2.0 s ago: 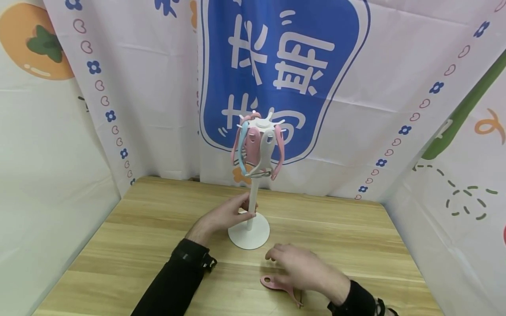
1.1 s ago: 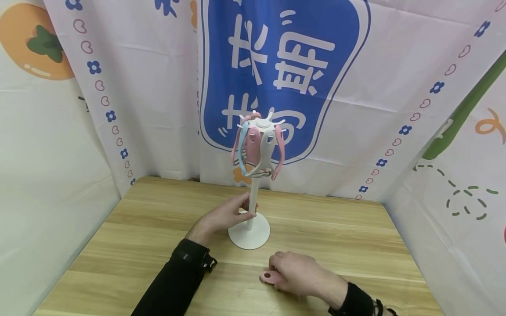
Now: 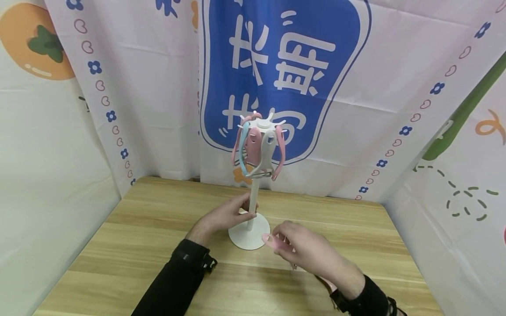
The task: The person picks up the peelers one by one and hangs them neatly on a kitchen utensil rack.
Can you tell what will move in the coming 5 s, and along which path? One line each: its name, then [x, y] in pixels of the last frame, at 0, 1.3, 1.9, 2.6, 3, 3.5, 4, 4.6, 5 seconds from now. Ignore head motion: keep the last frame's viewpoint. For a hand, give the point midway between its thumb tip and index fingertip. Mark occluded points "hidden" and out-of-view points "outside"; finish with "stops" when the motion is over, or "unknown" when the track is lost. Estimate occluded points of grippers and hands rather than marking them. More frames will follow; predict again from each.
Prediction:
pink peeler: [279, 247] [292, 203] [301, 184] [306, 166] [307, 158] [310, 149] [304, 141] [292, 135] [290, 132]
right hand: [266, 243] [282, 201] [293, 181] [298, 162] [300, 154] [303, 143] [296, 134] [283, 131] [279, 136]

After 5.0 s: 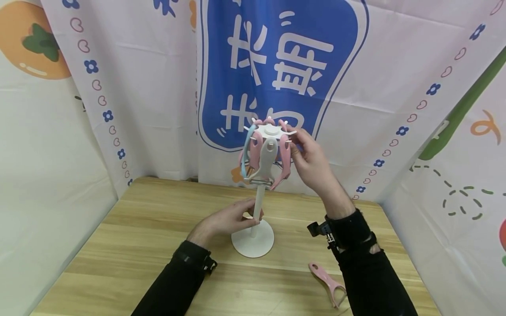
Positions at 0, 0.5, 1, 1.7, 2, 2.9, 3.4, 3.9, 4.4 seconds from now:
right hand: [278, 136] [277, 143] [280, 147] [289, 167] [288, 179] [288, 206] [288, 224] [292, 241] [303, 257]

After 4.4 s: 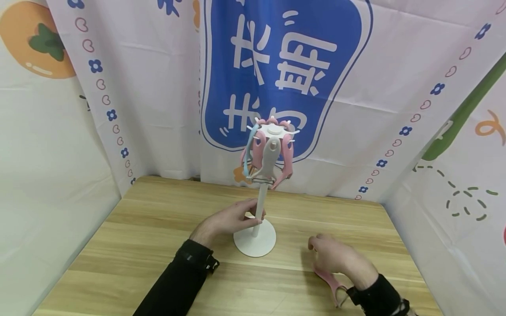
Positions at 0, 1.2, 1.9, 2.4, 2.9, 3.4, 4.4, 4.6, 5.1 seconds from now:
pink peeler: [330, 280] [329, 277] [312, 249] [305, 231] [304, 217] [309, 199] [320, 164] [319, 158] [312, 146]
right hand: [305, 257] [310, 266] [295, 238] [293, 224] [293, 213] [302, 196] [313, 159] [312, 152] [305, 140]

